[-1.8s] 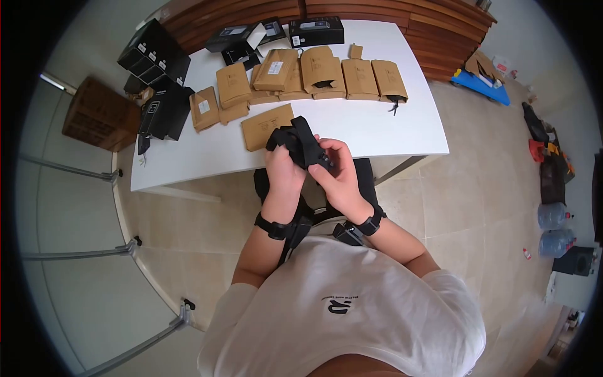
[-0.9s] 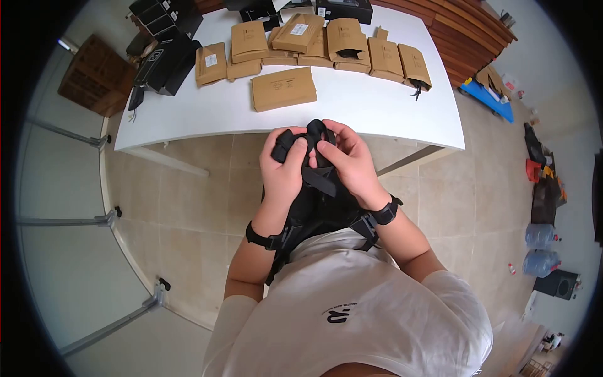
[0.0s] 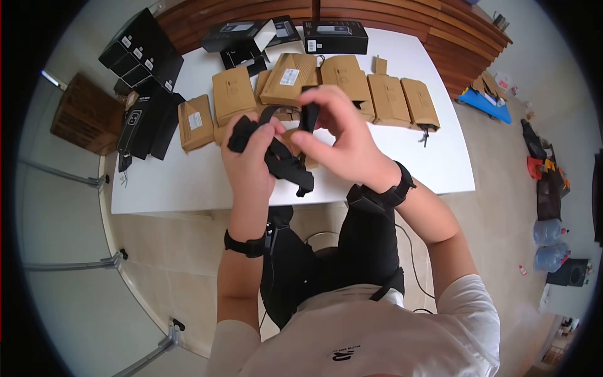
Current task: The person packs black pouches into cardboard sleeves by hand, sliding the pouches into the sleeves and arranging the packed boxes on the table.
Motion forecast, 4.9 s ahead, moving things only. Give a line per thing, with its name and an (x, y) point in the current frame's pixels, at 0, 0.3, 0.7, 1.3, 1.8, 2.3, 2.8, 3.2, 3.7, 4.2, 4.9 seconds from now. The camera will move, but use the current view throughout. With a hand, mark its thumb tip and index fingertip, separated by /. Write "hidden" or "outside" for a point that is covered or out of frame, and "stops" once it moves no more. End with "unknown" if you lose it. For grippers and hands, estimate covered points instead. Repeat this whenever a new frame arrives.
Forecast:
black strap bundle: (275, 149) (293, 90) (292, 96) (304, 109) (295, 96) (312, 101) (327, 98) (331, 106) (315, 114) (303, 113) (306, 131)
brown cardboard sleeve with recycling print: (290, 143) (290, 143) (290, 143) (290, 143) (290, 143) (290, 143) (290, 143) (292, 159) (256, 154) (259, 151) (269, 155)
left hand: (269, 127)/(261, 122) (299, 62)/(294, 52) (296, 70)/(302, 71) (317, 102)/(323, 91) (304, 98)/(304, 79) (317, 108)/(325, 79) (294, 177)/(298, 126) (286, 184)/(282, 137) (270, 173)/(238, 135) (271, 170)/(236, 137) (278, 170)/(249, 137)
right hand: (298, 135)/(303, 102) (327, 83)/(329, 66) (340, 100)/(333, 67) (320, 117)/(320, 104) (321, 110)/(323, 71) (316, 108)/(306, 99) (336, 95)/(329, 106) (335, 101)/(325, 120) (322, 112)/(315, 123) (314, 119)/(309, 112) (312, 121)/(308, 122)

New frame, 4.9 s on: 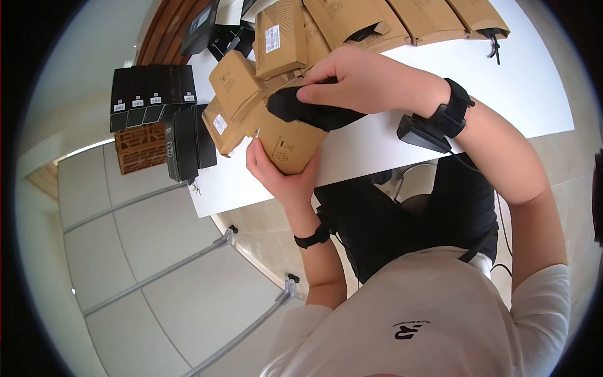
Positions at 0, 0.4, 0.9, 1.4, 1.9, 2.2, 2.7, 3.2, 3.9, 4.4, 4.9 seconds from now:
black strap bundle: (309, 107) (324, 115) (340, 122) (357, 127) (316, 105) (317, 108) (287, 103) (304, 113) (322, 137) (318, 130) hidden
brown cardboard sleeve with recycling print: (290, 141) (300, 140) (306, 142) (315, 140) (296, 141) (299, 142) (283, 138) (285, 140) (302, 145) (297, 138) (314, 128)
left hand: (313, 148)/(256, 136) (316, 151)/(266, 138) (320, 152)/(275, 142) (324, 153)/(284, 140) (315, 151)/(264, 139) (319, 152)/(267, 138) (307, 154)/(254, 139) (313, 156)/(258, 138) (321, 161)/(269, 137) (322, 159)/(270, 132) (331, 150)/(283, 124)
right hand: (306, 94)/(310, 90) (318, 103)/(334, 103) (329, 113)/(348, 107) (346, 114)/(357, 108) (309, 109)/(296, 87) (317, 117)/(301, 99) (306, 100)/(296, 78) (315, 108)/(299, 91) (315, 125)/(307, 120) (329, 129)/(319, 132) (322, 95)/(339, 89)

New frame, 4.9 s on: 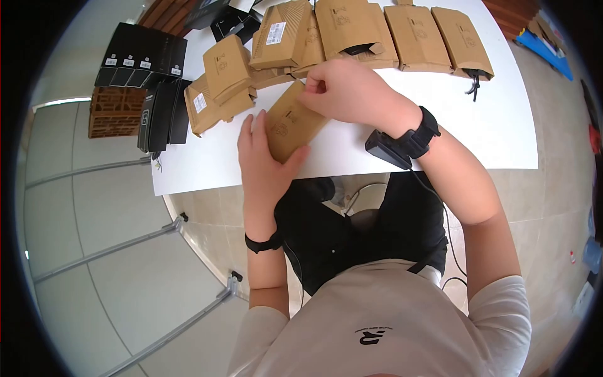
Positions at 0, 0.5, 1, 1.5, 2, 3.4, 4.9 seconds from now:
brown cardboard sleeve with recycling print: (228, 68) (228, 58) (222, 63) (228, 109) (279, 123) (284, 122) (277, 103)
left hand: (302, 148)/(264, 113) (245, 67)/(220, 53) (237, 81)/(203, 66) (245, 145)/(207, 92) (277, 163)/(260, 106) (295, 154)/(257, 110) (223, 97)/(209, 87)
right hand: (308, 94)/(324, 93) (309, 92)/(329, 94) (309, 89)/(326, 92) (300, 76)/(289, 64) (309, 92)/(302, 92) (298, 93)/(323, 93) (281, 100)/(286, 105)

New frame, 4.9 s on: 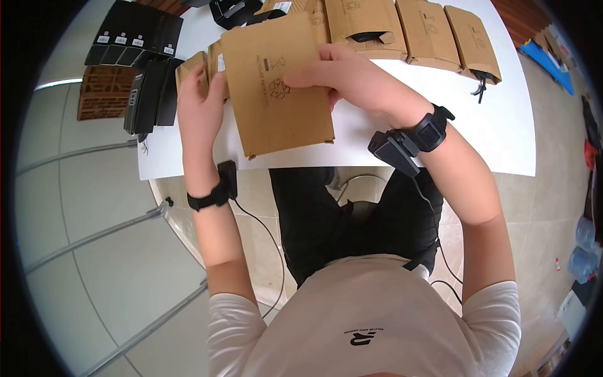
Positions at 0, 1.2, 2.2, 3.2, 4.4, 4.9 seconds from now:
brown cardboard sleeve with recycling print: (277, 85) (284, 77) (291, 72) (282, 80) (219, 38) (222, 34)
brown cardboard sleeve with label and open flap: (218, 60) (220, 49) (220, 74) (217, 81) stops
left hand: (217, 76)/(203, 66) (234, 79)/(229, 60) (207, 89)/(208, 81) (207, 90)/(199, 63) (207, 41)/(207, 53) (196, 34)/(190, 37)
right hand: (284, 80)/(287, 87) (293, 61)/(296, 78) (303, 49)/(298, 69) (295, 61)/(296, 75) (289, 66)/(286, 66) (290, 67)/(286, 68)

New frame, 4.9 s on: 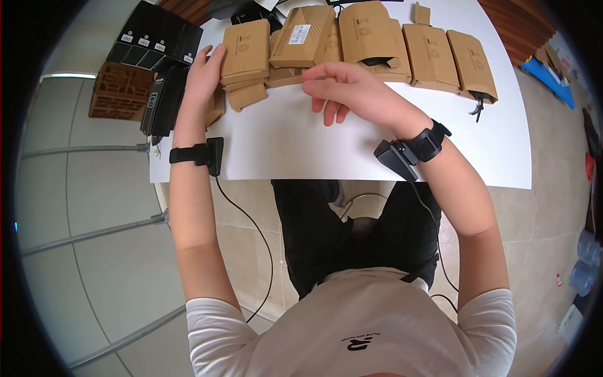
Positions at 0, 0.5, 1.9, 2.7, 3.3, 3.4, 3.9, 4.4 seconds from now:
brown cardboard sleeve with white label: (216, 107) (209, 91) (282, 130) (272, 129) (250, 142) (248, 134) (261, 130) (264, 131)
black folded pouch with straps: hidden hidden (314, 109) (302, 99) (302, 91) (322, 71) (325, 74) (317, 78)
left hand: (221, 47)/(213, 49) (221, 97)/(191, 102) (273, 162)/(253, 119) (258, 165)/(241, 120) (241, 153)/(234, 121) (232, 171)/(234, 124) (240, 165)/(244, 119) (244, 164)/(246, 120)
right hand: (309, 87)/(304, 87) (306, 93)/(305, 97) (322, 123)/(311, 102) (308, 109)/(307, 81) (336, 57)/(319, 58) (361, 32)/(326, 52) (366, 29)/(328, 52) (350, 35)/(330, 60)

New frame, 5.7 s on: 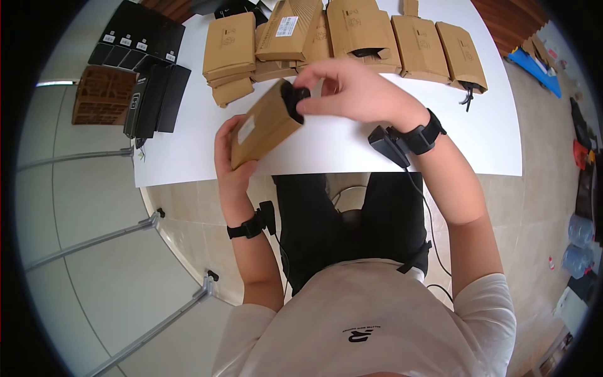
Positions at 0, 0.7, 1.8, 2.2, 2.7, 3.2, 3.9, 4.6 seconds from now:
brown cardboard sleeve with recycling print: (230, 43) (230, 43) (230, 43) (230, 43) (230, 43) (230, 43) (230, 43) (183, 60)
brown cardboard sleeve with white label: (264, 124) (206, 156) (314, 95) (455, 50) (430, 37) (425, 34) (402, 20) (408, 1)
left hand: (253, 161)/(234, 118) (222, 176)/(192, 167) (342, 149)/(284, 112) (318, 148)/(302, 118) (308, 143)/(300, 127) (308, 143)/(301, 124) (233, 67)/(198, 51) (202, 72)/(171, 62)
right hand: (307, 101)/(303, 85) (303, 120)/(298, 104) (310, 116)/(316, 65) (463, 58)/(463, 47) (435, 32)/(445, 30) (432, 20)/(439, 25) outside (387, 25)/(393, 31)

